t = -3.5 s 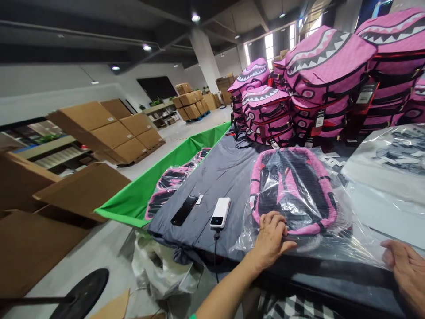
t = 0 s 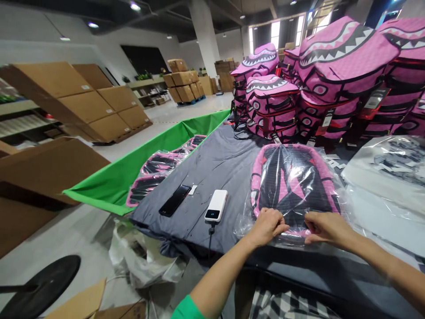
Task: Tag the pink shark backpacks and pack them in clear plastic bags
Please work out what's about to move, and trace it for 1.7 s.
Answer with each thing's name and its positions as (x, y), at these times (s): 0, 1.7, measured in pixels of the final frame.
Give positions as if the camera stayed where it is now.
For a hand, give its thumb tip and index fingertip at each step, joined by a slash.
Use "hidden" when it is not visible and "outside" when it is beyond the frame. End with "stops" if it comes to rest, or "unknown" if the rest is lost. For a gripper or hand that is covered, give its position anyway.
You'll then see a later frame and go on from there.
left hand: (289, 229)/(282, 227) (272, 224)/(259, 225)
right hand: (305, 241)/(316, 233) outside

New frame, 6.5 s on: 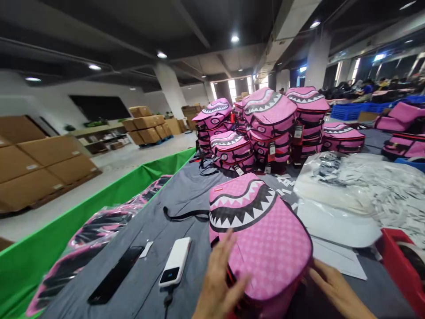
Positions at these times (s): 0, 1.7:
pink shark backpack: (259, 237) (243, 233)
left hand: (241, 270)/(233, 238) (230, 201)/(228, 209)
right hand: (305, 267)/(301, 279) (255, 281)/(245, 280)

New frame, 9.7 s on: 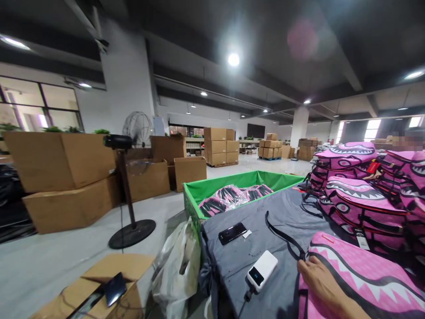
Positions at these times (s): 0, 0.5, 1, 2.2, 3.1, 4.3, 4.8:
right hand: (304, 268)/(305, 277) outside unknown

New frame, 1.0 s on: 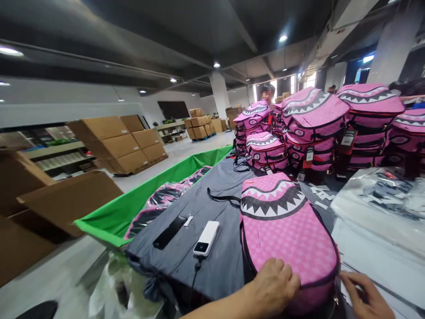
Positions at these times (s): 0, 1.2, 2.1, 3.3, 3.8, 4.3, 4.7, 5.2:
pink shark backpack: (287, 235) (282, 227) (280, 231) (282, 227) (271, 224) (273, 229) (271, 233) (271, 235)
left hand: (297, 287)/(288, 283) (335, 281)/(333, 287) outside/(293, 312) (253, 241)/(250, 240) (250, 266)/(245, 268) (305, 305)/outside (295, 317)/outside outside

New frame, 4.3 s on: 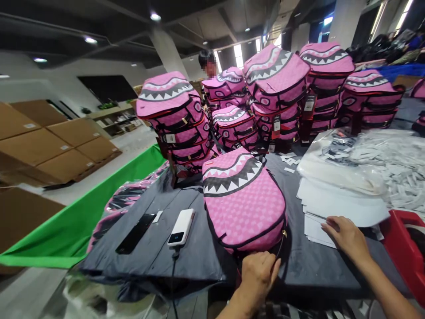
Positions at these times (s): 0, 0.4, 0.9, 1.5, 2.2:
thin white paper sheet: (325, 232) (327, 233) (326, 235) (299, 289) (241, 271)
left hand: (275, 257)/(273, 269) (267, 269)/(265, 272) (331, 295)/(320, 263) (294, 306)/(297, 303) (246, 284)/(250, 279)
right hand: (323, 224)/(327, 226) (314, 228)/(319, 232) (321, 224)/(325, 228) (300, 285)/(298, 275) (267, 269)/(265, 263)

